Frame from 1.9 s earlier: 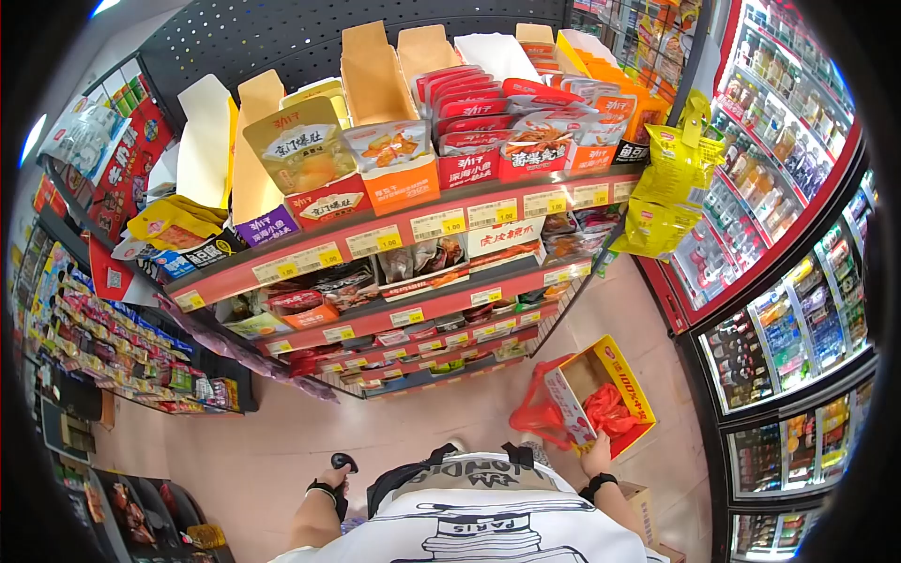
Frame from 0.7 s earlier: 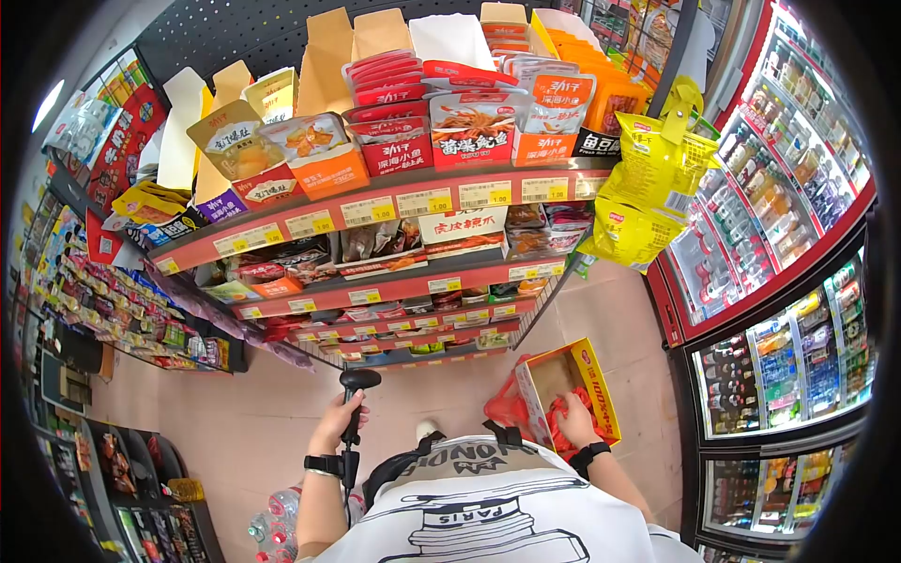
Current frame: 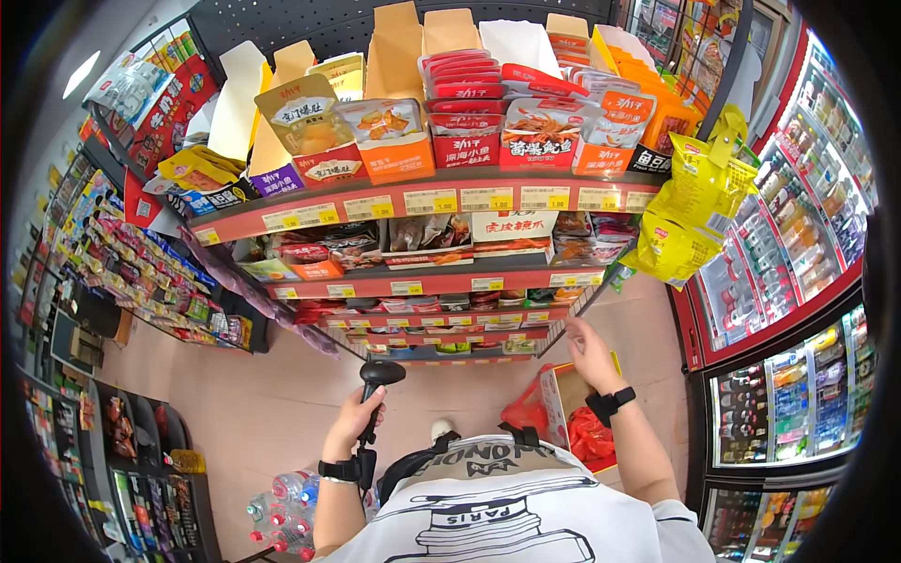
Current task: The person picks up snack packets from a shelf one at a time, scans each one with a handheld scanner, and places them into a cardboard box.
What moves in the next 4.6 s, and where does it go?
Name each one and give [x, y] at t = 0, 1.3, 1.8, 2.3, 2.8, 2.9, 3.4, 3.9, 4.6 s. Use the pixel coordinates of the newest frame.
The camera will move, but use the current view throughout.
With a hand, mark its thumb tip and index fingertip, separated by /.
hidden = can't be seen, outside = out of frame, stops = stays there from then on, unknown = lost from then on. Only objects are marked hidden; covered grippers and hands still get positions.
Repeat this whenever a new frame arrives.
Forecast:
black handheld barcode scanner: [380, 376] [416, 368] [446, 357] [430, 372] [418, 376] [417, 376] [417, 375] [420, 371] [467, 360]
orange snack packet: [672, 124] [672, 124] [672, 124] [672, 124] [672, 124] [666, 127] [674, 133] [738, 110] [610, 326]
left hand: [382, 388]/[381, 400] [413, 381]/[415, 387] [442, 375]/[439, 382] [427, 391]/[427, 394] [417, 395]/[417, 400] [416, 395]/[416, 401] [416, 393]/[415, 399] [418, 388]/[419, 394] [455, 386]/[453, 385]
right hand: [572, 342]/[570, 322] [610, 430]/[607, 424] [607, 416]/[608, 403] [712, 208]/[718, 171] [692, 125]/[690, 107] [680, 128]/[687, 109] [684, 132]/[699, 121] [766, 113]/[776, 125] [628, 313]/[630, 306]

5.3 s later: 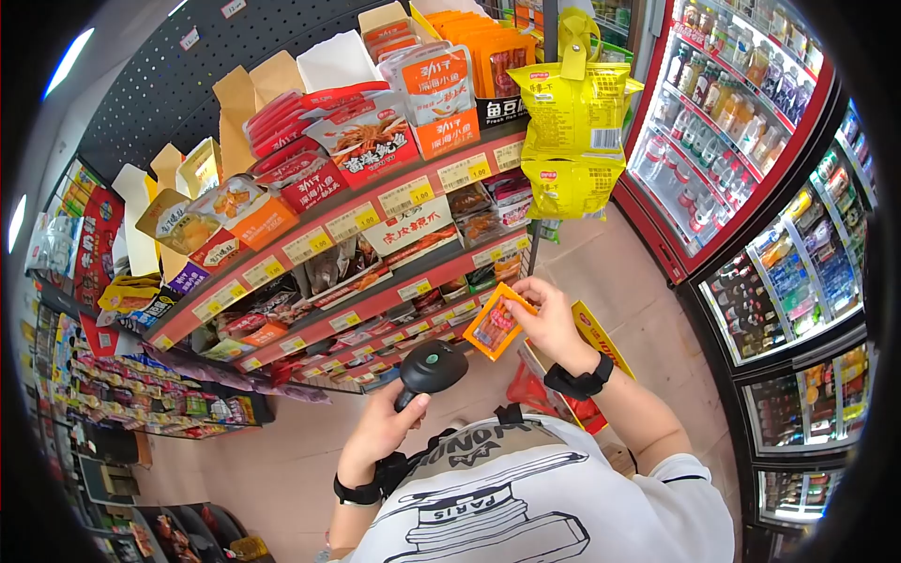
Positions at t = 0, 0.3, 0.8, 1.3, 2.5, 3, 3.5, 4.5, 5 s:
orange snack packet: [497, 322] [494, 326] [490, 330] [493, 332] [499, 340] [501, 340] [501, 342] [501, 347] [557, 365]
right hand: [510, 301]/[511, 295] [507, 305]/[509, 298] [504, 309]/[504, 300] [506, 311]/[506, 304] [515, 320]/[514, 314] [515, 321]/[514, 316] [516, 322]/[515, 319] [519, 328]/[513, 325] [566, 355]/[567, 353]

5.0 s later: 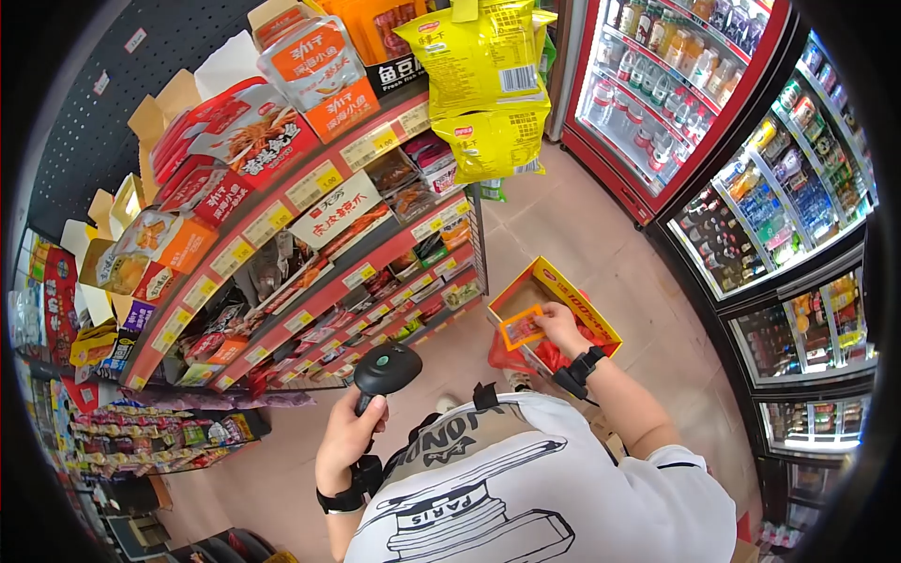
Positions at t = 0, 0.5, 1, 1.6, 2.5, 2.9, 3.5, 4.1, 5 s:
black handheld barcode scanner: [384, 372] [406, 371] [414, 385] [371, 348] [341, 368] [349, 363] [373, 338] [389, 338] [375, 350]
orange snack packet: [524, 328] [553, 330] [526, 305] [526, 305] [526, 305] [526, 305] [526, 305] hidden hidden
orange snack packet: [390, 28] [390, 28] [390, 28] [390, 28] [380, 26] outside [446, 285] [448, 298] [518, 310]
left hand: [384, 397]/[384, 398] [407, 396]/[407, 405] [418, 409]/[419, 420] [370, 376]/[371, 380] [340, 391]/[347, 397] [347, 387]/[353, 393] [361, 365]/[369, 375] [379, 361]/[384, 373] [362, 372]/[375, 381]
right hand: [531, 317]/[532, 315] [557, 322]/[557, 324] [548, 322]/[552, 325] [501, 237]/[494, 222] [392, 19]/[395, 6] outside [454, 257]/[453, 256] [454, 271]/[455, 272] [554, 295]/[559, 287]

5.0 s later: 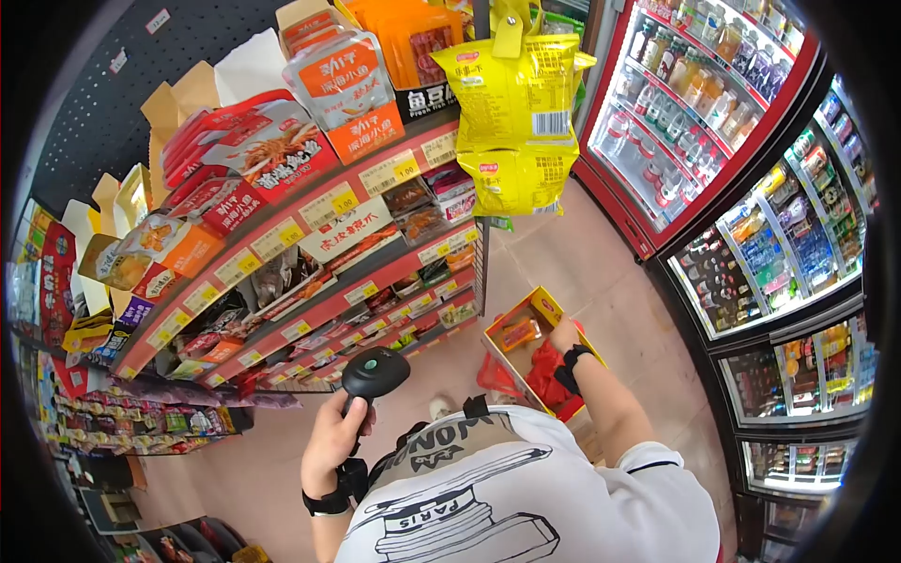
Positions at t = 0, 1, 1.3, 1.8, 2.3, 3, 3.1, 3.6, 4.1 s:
orange snack packet: [431, 53] [418, 53] [415, 19] [462, 274] [438, 343] [443, 345] [463, 335] [495, 365] [495, 365]
right hand: [551, 327]/[556, 319] [436, 43]/[425, 26] [452, 7]/outside [495, 236]/[506, 230] [459, 308]/[466, 304] [468, 309]/[475, 304] [485, 306]/[492, 299] [558, 314]/[561, 303] [487, 228]/[469, 189]

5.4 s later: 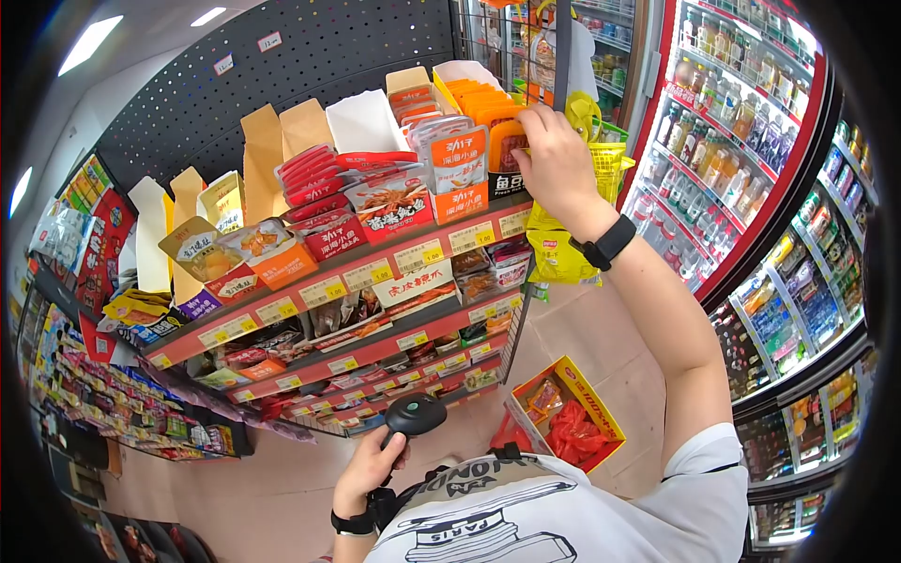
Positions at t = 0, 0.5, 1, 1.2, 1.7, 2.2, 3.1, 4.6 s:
black handheld barcode scanner: [414, 415] [413, 415] [411, 416] [412, 417] [418, 414] [432, 415] [435, 418] [451, 417]
orange snack packet: [508, 146] [514, 155] [510, 148] [525, 120] [514, 340] [488, 394] [492, 397] [505, 397]
left hand: [402, 434]/[407, 445] [402, 433]/[406, 445] [401, 434]/[406, 445] [402, 434]/[406, 445] [408, 432]/[410, 442] [420, 433]/[419, 445] [424, 436]/[423, 447] [441, 433]/[441, 443]
right hand: [524, 149]/[523, 122] [524, 149]/[531, 133] [529, 128]/[528, 124] [556, 102]/[559, 95] [539, 323]/[534, 314] [508, 378]/[501, 377] [512, 375]/[502, 377] [518, 377]/[510, 379]

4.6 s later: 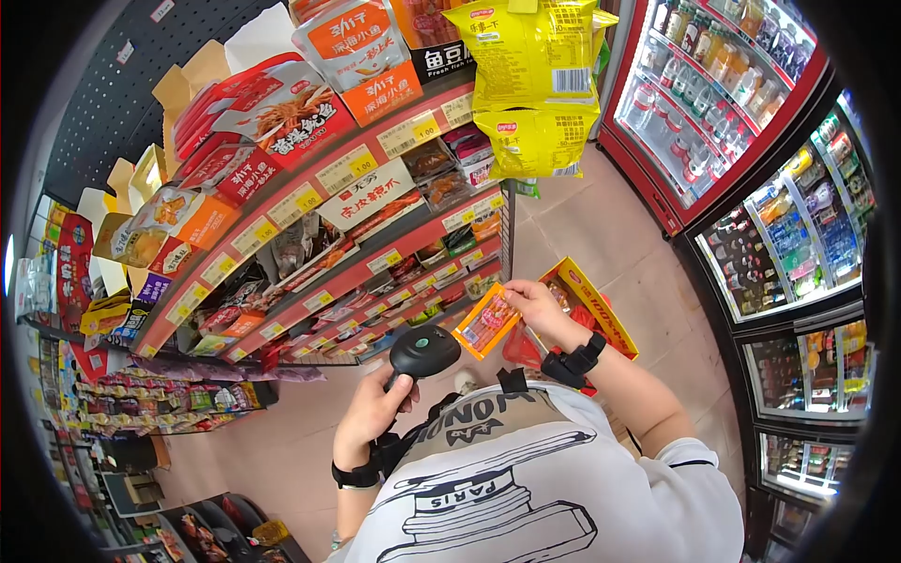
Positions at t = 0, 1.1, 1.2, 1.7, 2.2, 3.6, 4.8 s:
black handheld barcode scanner: [422, 353] [419, 355] [419, 354] [410, 358] [406, 360] [389, 366] [423, 359]
orange snack packet: [487, 321] [483, 322] [483, 323] [563, 317] [543, 315] [543, 315] hidden
orange snack packet: [431, 21] [431, 21] [431, 21] [431, 21] [431, 21] [424, 8] [484, 320]
left hand: [410, 375]/[416, 383] [406, 376]/[411, 386] [406, 375]/[410, 385] [398, 380]/[404, 389] [394, 381]/[402, 388] [377, 388]/[388, 394] [408, 383]/[412, 389]
right hand: [504, 293]/[496, 296] [503, 295]/[494, 295] [506, 293]/[497, 295] [574, 303]/[577, 302] [567, 309]/[565, 305] outside [497, 295]/[491, 293]

